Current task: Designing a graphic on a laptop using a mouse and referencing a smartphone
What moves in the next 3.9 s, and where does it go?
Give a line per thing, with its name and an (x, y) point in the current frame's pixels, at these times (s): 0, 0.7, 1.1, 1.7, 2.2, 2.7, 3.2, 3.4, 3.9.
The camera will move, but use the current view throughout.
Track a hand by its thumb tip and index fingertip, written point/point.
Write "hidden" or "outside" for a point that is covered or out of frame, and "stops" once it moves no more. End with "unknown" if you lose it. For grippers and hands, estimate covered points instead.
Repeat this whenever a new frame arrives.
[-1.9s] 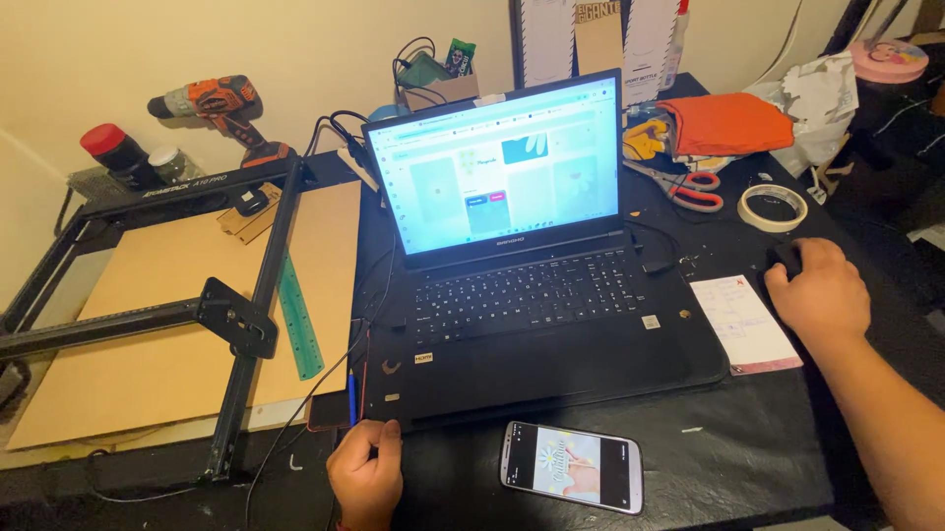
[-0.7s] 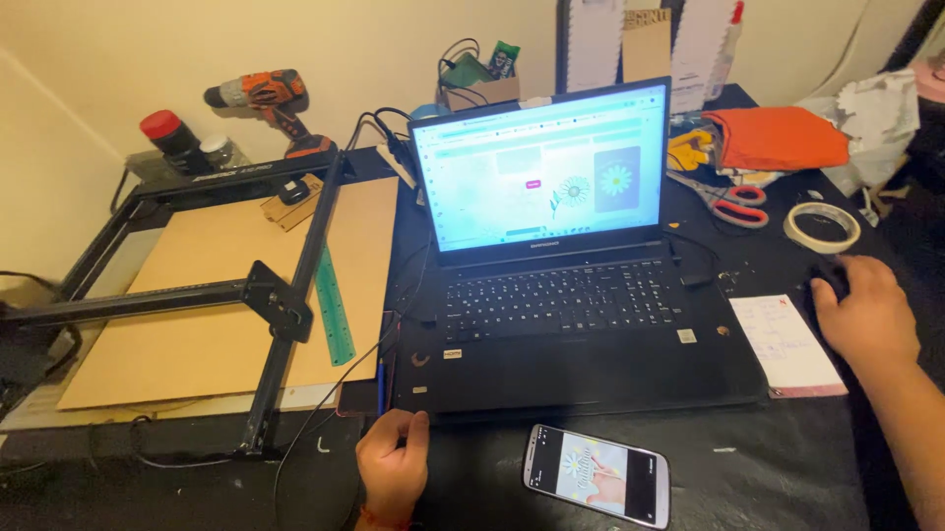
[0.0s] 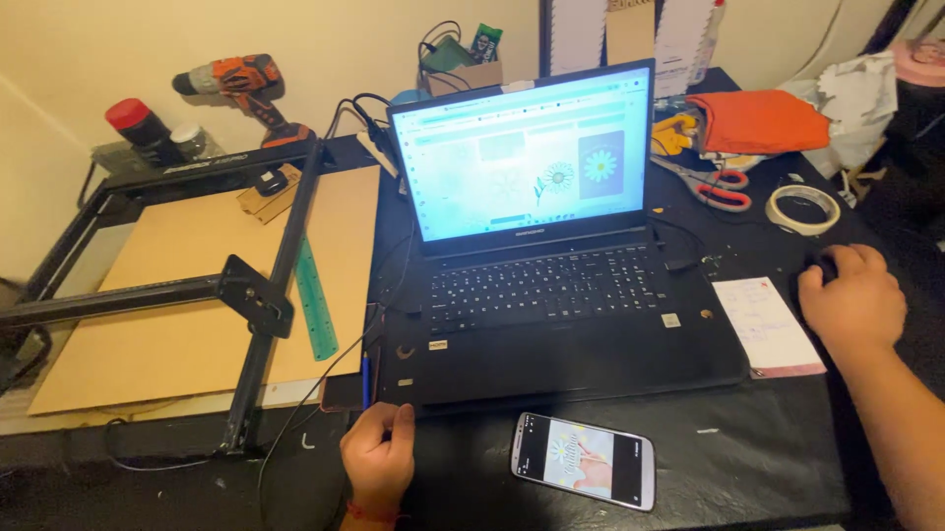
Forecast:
left hand: (404, 406)/(404, 432) (403, 407)/(405, 431) (406, 408)/(405, 433) (407, 409)/(407, 437) (408, 406)/(407, 436) (411, 406)/(410, 428) (513, 456)/(505, 442) (545, 480)/(542, 446) (540, 482)/(535, 439)

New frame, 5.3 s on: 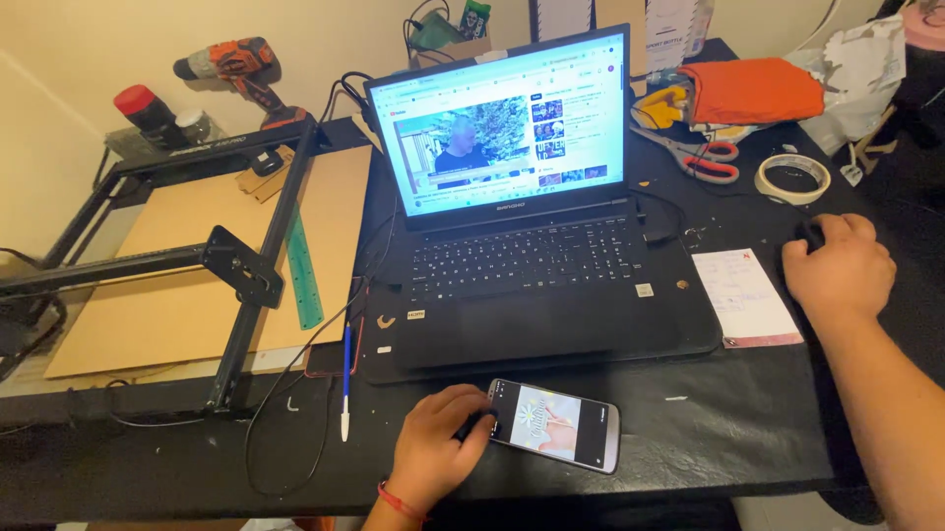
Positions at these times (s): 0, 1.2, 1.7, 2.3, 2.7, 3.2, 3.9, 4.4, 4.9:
black computer mouse: (812, 237) (835, 238) (832, 234) (828, 242) (826, 243) (827, 244) (823, 234) (830, 238) (823, 234)
left hand: (488, 416)/(489, 407) (403, 263)/(409, 267) (399, 263)/(405, 267) (400, 264)/(407, 270) (400, 264)/(406, 272) (401, 265)/(408, 271) (420, 272)/(420, 256) (452, 287)/(431, 240) (458, 288)/(439, 243)
right hand: (802, 246)/(821, 222) (819, 242)/(857, 223) (816, 244)/(850, 218) (815, 250)/(830, 226) (815, 249)/(833, 225) (814, 249)/(834, 226) (809, 246)/(831, 206) (812, 246)/(833, 216) (805, 236)/(822, 212)

